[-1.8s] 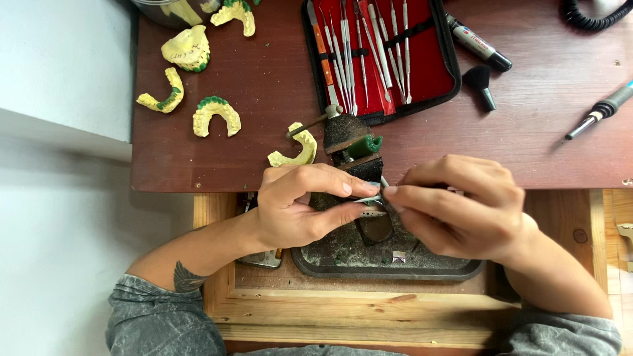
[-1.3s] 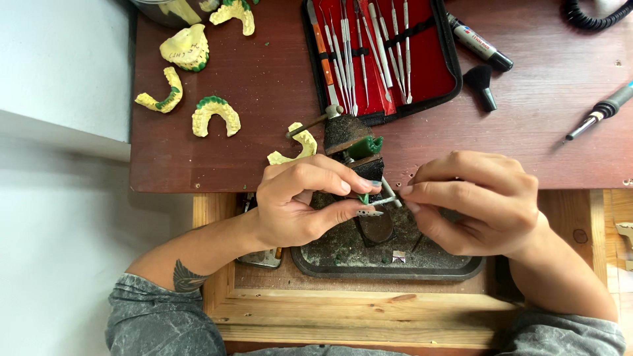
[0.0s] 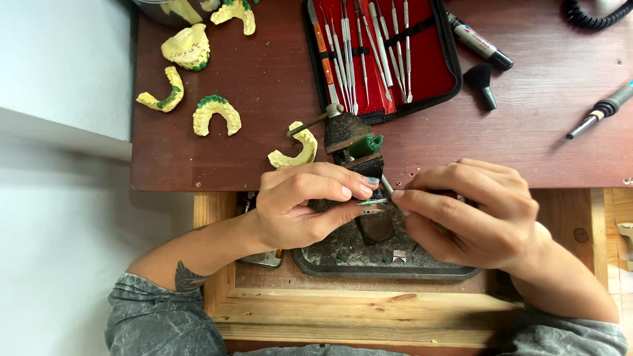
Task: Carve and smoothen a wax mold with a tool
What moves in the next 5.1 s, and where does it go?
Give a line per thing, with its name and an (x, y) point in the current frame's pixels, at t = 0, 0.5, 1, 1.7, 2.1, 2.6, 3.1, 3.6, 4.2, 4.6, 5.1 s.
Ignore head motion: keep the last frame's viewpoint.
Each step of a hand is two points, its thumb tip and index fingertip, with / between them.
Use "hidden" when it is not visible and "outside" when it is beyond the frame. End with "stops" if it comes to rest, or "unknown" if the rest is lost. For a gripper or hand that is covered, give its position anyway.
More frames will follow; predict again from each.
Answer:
thin metal carving tool: (383, 200) (404, 186) (399, 193) (394, 199) (389, 198) (384, 199) (389, 199) (393, 197) (398, 193) (392, 201) (383, 203)
left hand: (372, 211)/(348, 196) (369, 210)/(342, 184) (368, 211)/(339, 189) (369, 211)/(342, 190) (367, 211)/(345, 188) (368, 214)/(346, 192) (369, 215)/(349, 194) (368, 215)/(349, 191) (359, 207)/(349, 210) (360, 208)/(347, 210) (364, 212)/(350, 211)
right hand: (410, 196)/(400, 196) (425, 176)/(419, 178) (420, 184)/(412, 184) (420, 190)/(409, 195) (416, 194)/(407, 197) (411, 194)/(400, 196) (412, 192)/(402, 195) (419, 189)/(410, 193) (421, 187)/(411, 187) (413, 202)/(405, 197) (406, 196)/(398, 194)

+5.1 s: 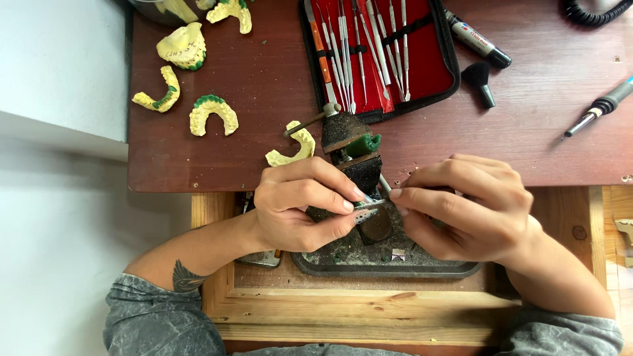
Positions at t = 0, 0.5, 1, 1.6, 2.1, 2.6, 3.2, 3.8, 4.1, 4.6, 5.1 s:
right hand: (404, 196)/(396, 194) (403, 200)/(390, 195) (403, 202)/(394, 199) (394, 201)/(384, 198) (396, 203)/(385, 198) (406, 199)/(391, 198) (428, 190)/(404, 195) (410, 198)/(399, 201) (414, 195)/(401, 202) (417, 200)/(401, 202) (402, 201)/(393, 199)

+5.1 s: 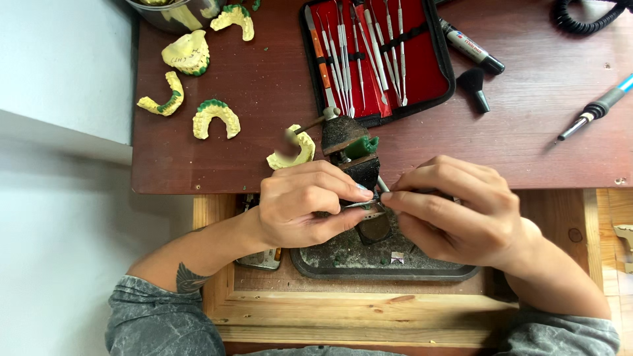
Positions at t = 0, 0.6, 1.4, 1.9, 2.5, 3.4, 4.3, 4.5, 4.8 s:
thin metal carving tool: (372, 202) (382, 203) (371, 206) (367, 205) (367, 205) (366, 204) (391, 199) (391, 200) (378, 200)
left hand: (369, 215)/(340, 211) (369, 214)/(334, 211) (368, 215)/(336, 214) (370, 213)/(334, 215) (369, 214)/(338, 214) (369, 211)/(337, 216) (368, 211)/(343, 198) (370, 208)/(351, 191) (371, 205)/(356, 187)
right hand: (399, 200)/(390, 198) (404, 202)/(398, 201) (397, 210)/(388, 202) (390, 208)/(380, 200) (394, 208)/(379, 199) (393, 204)/(379, 196) (420, 190)/(411, 195) (420, 191)/(410, 197) (404, 198)/(394, 196)

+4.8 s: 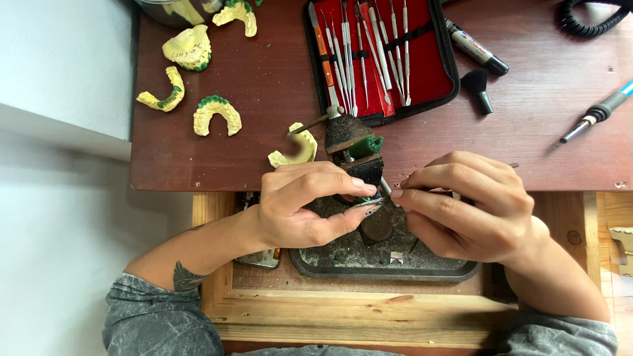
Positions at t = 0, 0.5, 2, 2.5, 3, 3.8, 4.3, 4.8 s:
thin metal carving tool: (381, 199) (377, 199) (379, 199) (385, 199) (384, 199) (393, 195) (375, 199) (403, 180)
left hand: (374, 204)/(359, 186) (374, 203)/(361, 185) (368, 203)/(356, 179) (368, 203)/(359, 180) (366, 204)/(355, 181) (370, 211)/(351, 173) (366, 208)/(353, 167) (367, 207)/(353, 202)
right hand: (408, 197)/(398, 195) (404, 194)/(394, 194) (404, 195)/(394, 193) (411, 193)/(402, 195) (410, 192)/(401, 193) (417, 182)/(409, 187) (397, 197)/(390, 193) (423, 172)/(420, 176)

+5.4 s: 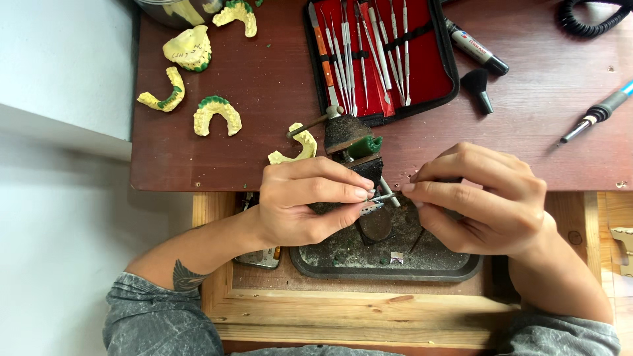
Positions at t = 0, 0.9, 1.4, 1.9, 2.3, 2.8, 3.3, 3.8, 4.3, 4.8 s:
thin metal carving tool: (393, 195) (383, 199) (373, 198) (379, 199) (396, 192) (386, 196) (372, 199) (379, 203) (386, 198) (385, 195)
left hand: (368, 203)/(363, 195) (367, 205)/(361, 191) (367, 206)/(357, 180) (366, 205)/(357, 180) (369, 215)/(356, 187) (366, 207)/(356, 185) (369, 207)/(356, 185) (374, 207)/(359, 185) (370, 209)/(354, 177) (369, 223)/(352, 191)
right hand: (419, 181)/(407, 188) (409, 190)/(397, 194) (395, 194)/(385, 191) (402, 195)/(393, 193) (420, 190)/(412, 188) (409, 197)/(401, 193) (398, 203)/(385, 195) (404, 198)/(394, 198) (409, 193)/(404, 197) (409, 187)/(400, 189)

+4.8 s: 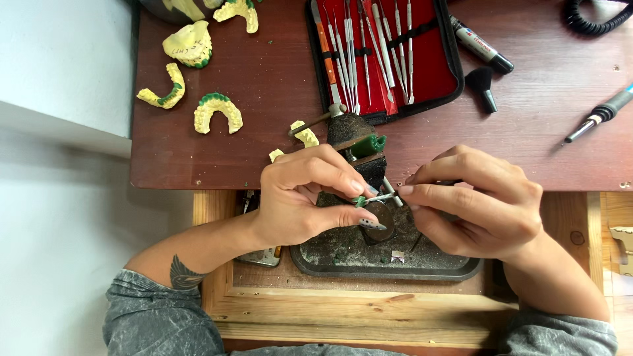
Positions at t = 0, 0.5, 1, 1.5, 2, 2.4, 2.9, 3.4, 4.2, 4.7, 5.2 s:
thin metal carving tool: (389, 196) (387, 197) (376, 201) (369, 202) (366, 196) (372, 201) (381, 193) (390, 194) (370, 201) (376, 203) (397, 187)
left hand: (372, 225)/(355, 192) (369, 232)/(349, 171) (369, 227)/(349, 173) (367, 220)/(343, 169) (364, 216)/(342, 168) (366, 219)/(344, 168) (366, 226)/(348, 176) (360, 223)/(352, 192) (372, 226)/(355, 200) (373, 227)/(354, 200) (368, 226)/(359, 197)
right hand: (413, 189)/(404, 190) (410, 186)/(400, 191) (397, 198)/(388, 197) (388, 205)/(382, 200) (385, 200)/(379, 196) (390, 206)/(385, 200) (405, 191)/(395, 190) (414, 188)/(404, 188) (393, 209)/(383, 195) (400, 205)/(389, 198) (422, 177)/(411, 182)

